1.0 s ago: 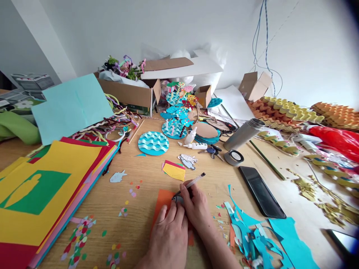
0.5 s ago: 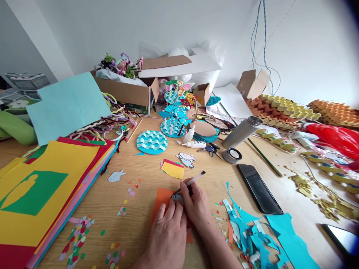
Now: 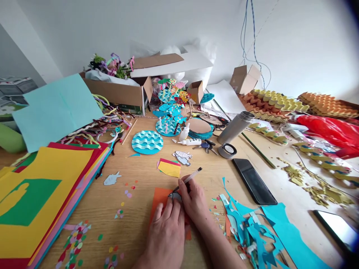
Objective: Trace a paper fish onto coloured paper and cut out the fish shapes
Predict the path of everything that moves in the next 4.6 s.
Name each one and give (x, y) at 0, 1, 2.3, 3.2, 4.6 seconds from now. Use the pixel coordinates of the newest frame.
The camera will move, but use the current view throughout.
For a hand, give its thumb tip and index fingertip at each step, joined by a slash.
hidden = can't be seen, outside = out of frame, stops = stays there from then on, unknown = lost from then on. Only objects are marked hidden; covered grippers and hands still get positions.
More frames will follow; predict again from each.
clear pen with black tip and end: (187, 180) (188, 180) (190, 180) (192, 178) (197, 188)
right hand: (180, 181)/(179, 186) (182, 183)/(181, 185) (184, 180)/(183, 185) (185, 182)/(185, 185) (188, 187)/(189, 192)

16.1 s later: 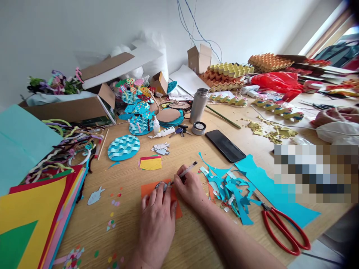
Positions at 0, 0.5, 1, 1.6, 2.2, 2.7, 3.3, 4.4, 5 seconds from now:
clear pen with black tip and end: (183, 173) (183, 174) (183, 174) (183, 173) (185, 173) (185, 172) (193, 171) (197, 169) (186, 191)
left hand: (171, 199)/(171, 188) (171, 199)/(170, 187) (171, 199)/(170, 187) (170, 199)/(171, 188) (171, 199)/(171, 187) (171, 200)/(171, 188) (172, 200)/(172, 188) (152, 201)/(163, 186) (152, 202)/(165, 191)
right hand: (177, 177)/(178, 181) (177, 177)/(178, 181) (178, 177)/(179, 181) (177, 177)/(179, 181) (178, 178)/(180, 181) (179, 178)/(181, 181) (181, 172)/(183, 178) (185, 167)/(181, 168) (180, 187)/(171, 179)

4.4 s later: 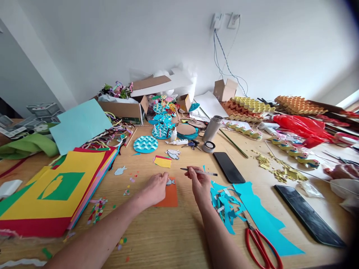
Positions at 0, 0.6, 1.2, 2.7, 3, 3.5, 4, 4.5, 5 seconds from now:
clear pen with black tip and end: (199, 172) (187, 186) (181, 188) (193, 182) (181, 189) (179, 192) (178, 193) stops
left hand: (160, 186)/(169, 179) (159, 186)/(170, 183) (164, 188)/(174, 184) (170, 181)/(173, 185) (169, 181)/(172, 185) (168, 180)/(172, 185) (167, 180)/(171, 185) (169, 181)/(172, 186) (170, 181)/(172, 186)
right hand: (190, 167)/(187, 169) (183, 182)/(177, 175) (179, 184)/(173, 178) (184, 179)/(180, 177) (172, 186)/(173, 189) (171, 189)/(171, 190) (172, 190)/(171, 191) stops

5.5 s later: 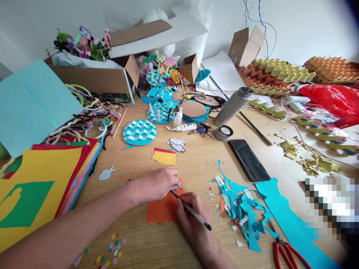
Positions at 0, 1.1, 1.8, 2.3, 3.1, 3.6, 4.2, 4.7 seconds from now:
clear pen with black tip and end: (190, 209) (193, 206) (196, 202) (199, 200) (200, 198) stops
right hand: (181, 204)/(180, 206) (182, 201)/(183, 205) (185, 197)/(185, 202) (187, 194)/(188, 201) (188, 192)/(188, 199) stops

